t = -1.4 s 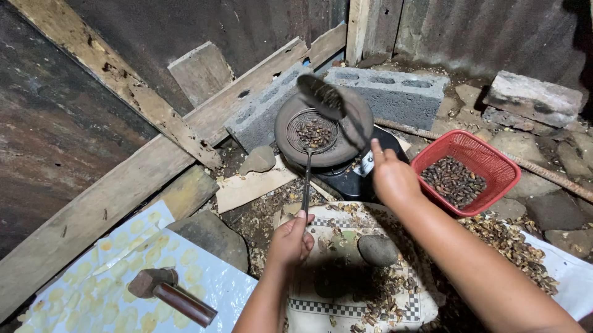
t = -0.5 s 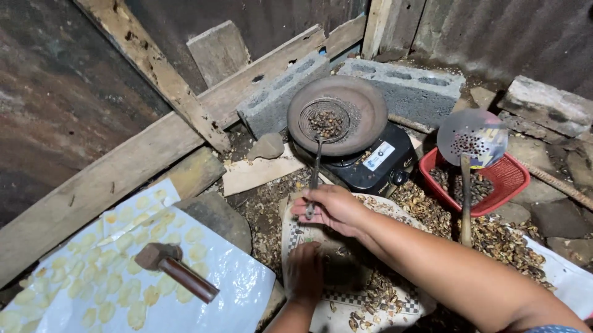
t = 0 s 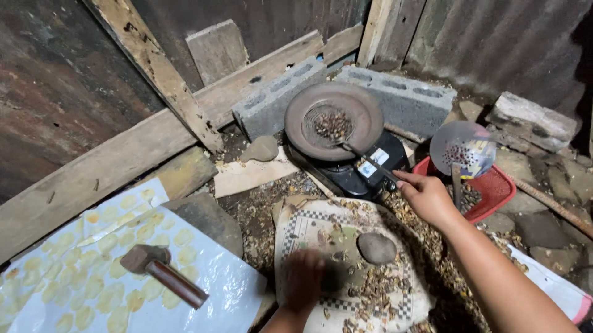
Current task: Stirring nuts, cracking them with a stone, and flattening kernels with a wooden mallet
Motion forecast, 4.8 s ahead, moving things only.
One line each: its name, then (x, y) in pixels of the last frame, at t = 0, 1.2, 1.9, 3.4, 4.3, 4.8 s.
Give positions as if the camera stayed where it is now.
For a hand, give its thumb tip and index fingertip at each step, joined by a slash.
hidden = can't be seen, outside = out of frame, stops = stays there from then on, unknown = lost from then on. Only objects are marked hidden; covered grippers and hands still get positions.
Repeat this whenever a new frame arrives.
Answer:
long-handled wire strainer: (332, 128) (326, 113) (324, 128) stops
smooth oval stone: (376, 248) (376, 248) (376, 248) (379, 249) (354, 241) (340, 246)
left hand: (320, 263)/(317, 259) (335, 270)/(327, 277) (304, 229)/(298, 208) (342, 265)/(341, 263) (326, 255)/(327, 246) (333, 259)/(323, 242)
right hand: (401, 186)/(397, 177) (410, 175)/(405, 167) (322, 127)/(334, 123) (382, 266)/(374, 236) (356, 253)/(355, 231) (343, 253)/(337, 231)

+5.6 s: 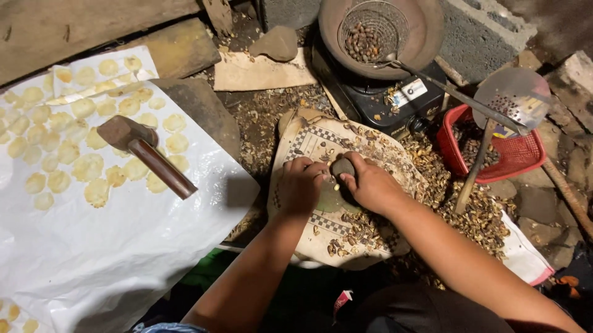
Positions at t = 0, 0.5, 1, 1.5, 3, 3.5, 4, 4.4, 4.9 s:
smooth oval stone: (343, 169) (341, 174) (338, 166) (335, 170) (334, 172) (337, 167) (340, 170) (333, 163) (318, 161)
left hand: (325, 178)/(325, 171) (326, 181)/(323, 176) (314, 181)/(316, 170) (324, 180)/(320, 173) (307, 179)/(314, 167) (310, 174)/(309, 161) (315, 180)/(312, 168) (307, 176)/(304, 163) (314, 184)/(298, 168)
right hand: (344, 177)/(345, 159) (347, 186)/(343, 160) (338, 180)/(336, 158) (340, 184)/(339, 157) (339, 184)/(336, 163) (342, 178)/(342, 158) (345, 181)/(344, 158) (337, 175)/(337, 152) (324, 175)/(321, 150)

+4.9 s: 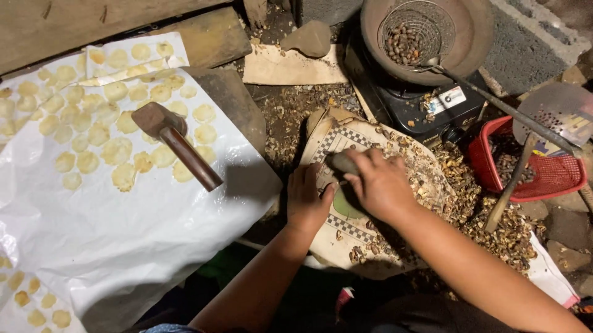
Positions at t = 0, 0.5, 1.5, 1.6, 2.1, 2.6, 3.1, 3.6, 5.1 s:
smooth oval stone: (343, 164) (344, 167) (338, 164) (340, 171) (394, 170) (407, 172) stops
left hand: (336, 187)/(322, 169) (324, 181)/(326, 175) (327, 186)/(318, 162) (328, 190)/(321, 165) (327, 186)/(320, 160) (324, 184)/(323, 160) (324, 182)/(324, 160) (328, 182)/(326, 163) (353, 197)/(347, 200)
right hand: (348, 178)/(347, 152) (348, 181)/(346, 163) (343, 178)/(346, 159) (344, 187)/(339, 168) (390, 186)/(389, 173) (361, 191)/(365, 185) (373, 198)/(376, 185) (369, 200)/(373, 195) (387, 200)/(379, 195)

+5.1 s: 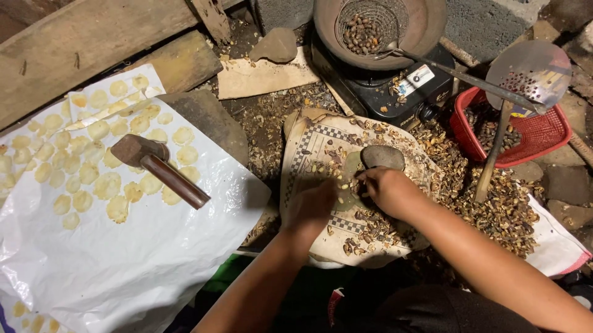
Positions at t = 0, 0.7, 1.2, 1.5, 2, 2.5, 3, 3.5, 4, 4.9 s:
brown wooden mallet: (156, 166) (156, 166) (156, 166) (156, 166) (156, 166) (156, 166) (156, 166) (156, 166) (156, 166) (167, 169)
handful of nut kernels: (337, 179) (345, 188) (349, 192) (335, 185) (326, 187) (323, 193) (287, 189) (279, 183) (310, 191) (46, 233)
left hand: (337, 190)/(333, 194) (315, 167)/(321, 185) (349, 202)/(354, 198) (338, 185)/(347, 187) (338, 192)/(336, 190) (320, 175)/(335, 174) (296, 167)/(303, 171) (290, 157)/(297, 158) (312, 179)/(316, 178) (124, 195)/(118, 189)
right hand: (370, 188)/(362, 184) (325, 177)/(323, 171) (368, 196)/(366, 186) (367, 202)/(364, 191) (368, 188)/(371, 184) (355, 184)/(346, 175) (361, 190)/(356, 180) (362, 187)/(355, 181) (354, 189)/(348, 190) (191, 178)/(207, 163)

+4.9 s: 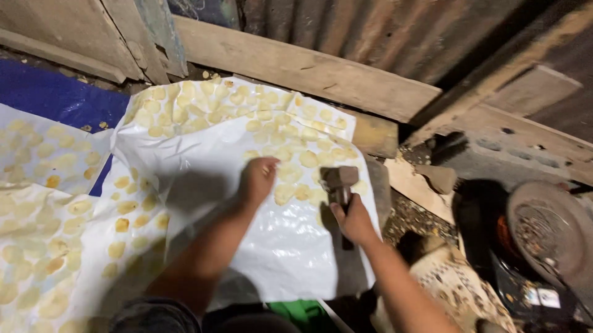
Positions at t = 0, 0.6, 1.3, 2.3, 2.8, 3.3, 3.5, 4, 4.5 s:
brown wooden mallet: (341, 190) (321, 196) (299, 179) (285, 174) (345, 225) (343, 229) (345, 227) (337, 191) (302, 191)
white plastic sheet with flattened chips: (273, 208) (273, 208) (273, 208) (273, 208) (292, 205) (282, 200) stops
handful of nut kernels: (269, 169) (273, 188) hidden hidden hidden (266, 187) (261, 191) (249, 201) hidden
left hand: (273, 171)/(277, 164) (272, 188)/(272, 185) (275, 199)/(268, 195) (265, 188)/(262, 171) (282, 185)/(273, 170) (269, 192)/(263, 174) (276, 198)/(276, 189) (294, 197)/(297, 175) (258, 201)/(260, 196)
right hand: (334, 204)/(346, 202) (322, 218)/(335, 217) (308, 192)/(321, 201) (289, 191)/(306, 194) (345, 243)/(353, 244) (340, 243)/(356, 236) (346, 245)/(360, 236) (340, 212)/(350, 204) (304, 205)/(322, 198)

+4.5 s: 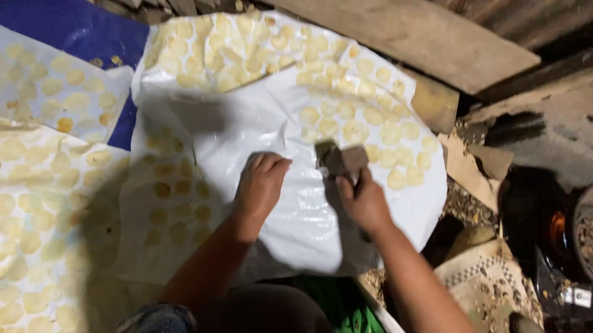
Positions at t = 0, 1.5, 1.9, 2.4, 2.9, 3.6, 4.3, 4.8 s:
brown wooden mallet: (347, 168) (402, 129) (331, 150) (351, 140) (345, 134) (313, 159) (305, 169) (315, 165)
white plastic sheet with flattened chips: (308, 176) (308, 176) (308, 176) (308, 176) (308, 176) (319, 156) (303, 154) (303, 154)
left hand: (288, 167)/(291, 163) (309, 144)/(307, 140) (277, 165)/(278, 159) (297, 146)/(296, 140) (273, 159)/(272, 153) (272, 165)/(278, 158) (265, 154)/(267, 134) (263, 151)/(270, 137)
right hand: (338, 181)/(357, 174) (378, 152)/(377, 146) (323, 165)/(338, 169) (346, 160)/(348, 166) (333, 151)/(352, 154) (310, 175)/(329, 164) (303, 184)/(323, 172) (308, 183)/(328, 176)

